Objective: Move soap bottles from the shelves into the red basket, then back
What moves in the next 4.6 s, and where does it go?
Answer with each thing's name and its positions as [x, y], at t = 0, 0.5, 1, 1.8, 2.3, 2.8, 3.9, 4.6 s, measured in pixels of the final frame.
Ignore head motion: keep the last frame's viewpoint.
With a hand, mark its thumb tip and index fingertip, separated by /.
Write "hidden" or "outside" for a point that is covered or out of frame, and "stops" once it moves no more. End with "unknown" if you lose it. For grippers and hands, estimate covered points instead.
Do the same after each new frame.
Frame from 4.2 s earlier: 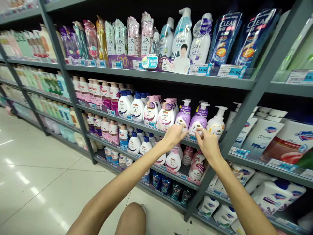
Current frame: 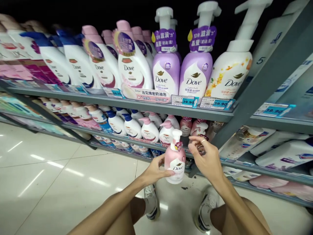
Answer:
pink Dove foam pump bottle: [175, 162] [179, 161] [182, 150] [184, 139] [190, 144] [186, 141] [184, 137] [184, 137]
left hand: [175, 173]/[175, 156] [178, 170]/[180, 153] [180, 161]/[176, 143] [180, 147]/[180, 134] [183, 151]/[186, 137] [181, 149]/[183, 135] [179, 149]/[179, 139] [176, 148]/[176, 148]
right hand: [189, 142]/[189, 138] [183, 158]/[183, 144] [184, 157]/[187, 139] [187, 149]/[191, 132] [191, 154]/[197, 137] [188, 150]/[192, 135] [188, 144]/[192, 138] [186, 150]/[187, 150]

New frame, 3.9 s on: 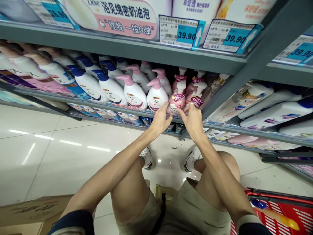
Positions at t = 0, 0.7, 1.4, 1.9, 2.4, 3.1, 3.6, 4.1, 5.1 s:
pink Dove foam pump bottle: [195, 99] [195, 99] [193, 98] [192, 98] [192, 100] [192, 99] [191, 105] [192, 105] [194, 104]
left hand: [171, 115]/[171, 105] [168, 114]/[168, 114] [175, 110]/[170, 102] [178, 110]/[172, 97] [178, 109]/[172, 97] [178, 109]/[171, 96] [177, 109]/[171, 96] [178, 109]/[171, 97] [169, 113]/[169, 114]
right hand: [181, 109]/[186, 103] [179, 116]/[179, 116] unknown

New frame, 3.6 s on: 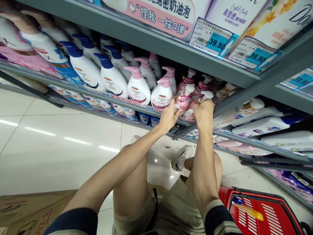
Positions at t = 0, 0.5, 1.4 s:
left hand: [182, 110]/[177, 97] [183, 110]/[177, 97] [172, 113]/[171, 114]
right hand: [196, 99]/[198, 101] [188, 111]/[198, 107] [180, 117]/[180, 117]

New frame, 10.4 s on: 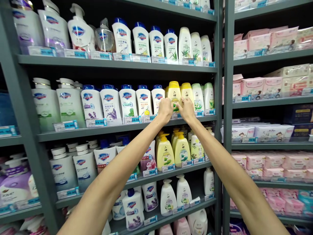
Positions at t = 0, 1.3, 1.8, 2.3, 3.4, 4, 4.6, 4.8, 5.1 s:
left hand: [175, 102]/[174, 106] [173, 113]/[173, 114] [171, 117]/[172, 118] [173, 104]/[172, 127] [177, 102]/[167, 109] [171, 113]/[172, 117] [193, 98]/[181, 98] stops
right hand: [176, 103]/[179, 98] [184, 114]/[184, 112] [185, 114]/[185, 115] [196, 115]/[195, 127] [182, 99]/[181, 108] [184, 108]/[183, 113] [195, 99]/[193, 106] [195, 102]/[194, 108] [194, 102]/[193, 109]

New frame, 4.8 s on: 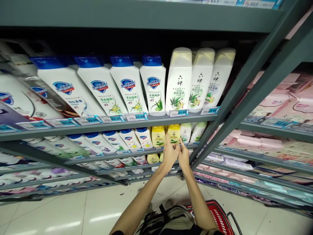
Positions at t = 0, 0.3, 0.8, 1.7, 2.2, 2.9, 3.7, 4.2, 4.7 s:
left hand: [177, 145]/[168, 133] [177, 146]/[168, 134] [178, 144]/[171, 134] [190, 135]/[185, 128] [187, 131]/[188, 133] [186, 132]/[186, 128] [186, 133]/[187, 133] [183, 139]/[183, 136] [170, 182]/[167, 183]
right hand: [177, 146]/[179, 139] [176, 147]/[179, 139] [184, 145]/[187, 139] [184, 147]/[189, 137] [188, 141]/[191, 134] [182, 122]/[185, 122] unknown

